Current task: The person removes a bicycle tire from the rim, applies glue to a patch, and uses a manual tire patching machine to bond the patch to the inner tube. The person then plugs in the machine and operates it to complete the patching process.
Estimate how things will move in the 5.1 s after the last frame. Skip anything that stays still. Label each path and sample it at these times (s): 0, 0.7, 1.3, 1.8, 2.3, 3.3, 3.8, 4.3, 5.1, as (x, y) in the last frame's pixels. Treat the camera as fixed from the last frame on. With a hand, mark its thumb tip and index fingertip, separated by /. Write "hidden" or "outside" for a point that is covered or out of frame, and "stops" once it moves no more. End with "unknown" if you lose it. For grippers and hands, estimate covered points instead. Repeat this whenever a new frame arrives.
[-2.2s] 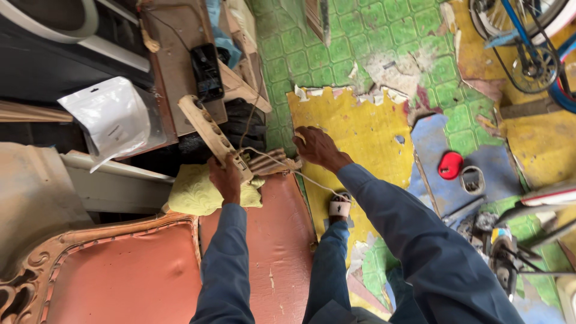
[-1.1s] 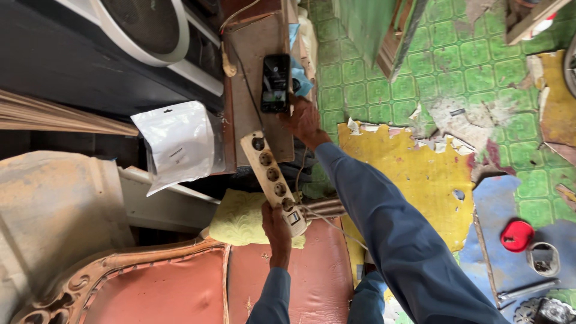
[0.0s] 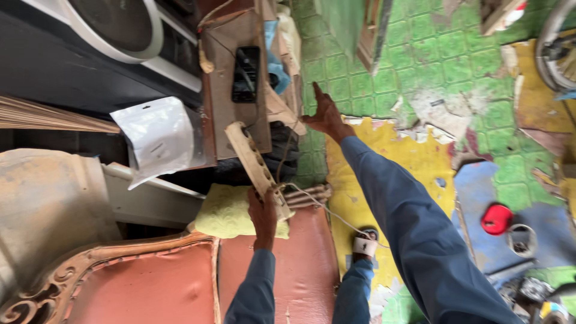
left hand: (268, 191)/(259, 186) (299, 205)/(268, 200) outside/(552, 318) outside outside outside outside outside outside
right hand: (296, 118)/(313, 72) (526, 231)/(566, 212) outside outside outside outside outside outside outside

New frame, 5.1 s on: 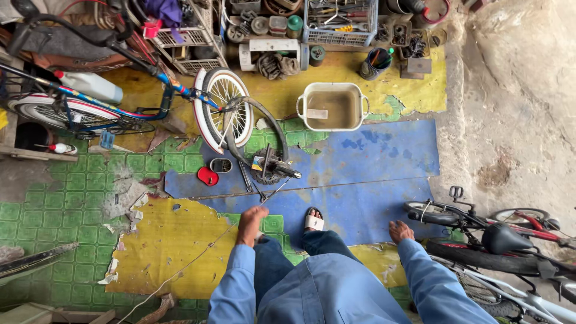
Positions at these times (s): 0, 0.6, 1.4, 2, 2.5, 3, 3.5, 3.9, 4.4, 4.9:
orange toothbrush: (374, 57) (374, 57) (374, 57) (374, 57) (374, 57) (374, 57) (374, 57) (372, 62) (382, 56) (421, 23)
left hand: (265, 209)/(269, 210) (279, 274)/(279, 272) (279, 265)/(273, 265) (341, 224)/(332, 226) (354, 196)/(350, 194) (357, 132)/(351, 128) (351, 126)/(345, 122) (347, 127)/(341, 127) stops
right hand: (382, 214)/(392, 214) (343, 258)/(345, 253) (346, 246)/(350, 240) (410, 185)/(408, 185) (420, 124)/(418, 125) (408, 66)/(406, 63) (383, 46)/(379, 40) (374, 45)/(373, 46) (385, 42)/(384, 41) (417, 22)/(416, 30)

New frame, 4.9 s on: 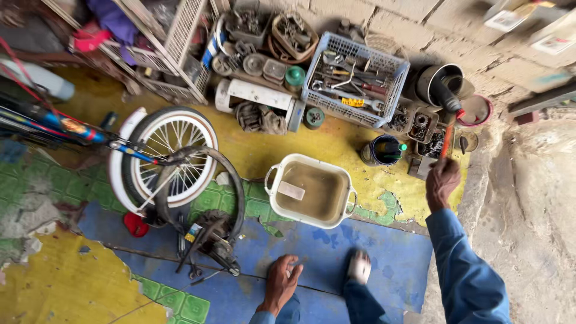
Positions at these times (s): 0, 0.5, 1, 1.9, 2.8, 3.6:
orange toothbrush: (446, 142) (388, 220) (334, 255) (291, 278) (273, 313) (245, 295)
left hand: (300, 268)/(295, 260) outside/(258, 319) outside outside outside outside
right hand: (439, 154)/(435, 161) (388, 225)/(381, 228) (322, 282)/(322, 279) (271, 308)/(271, 305) outside outside

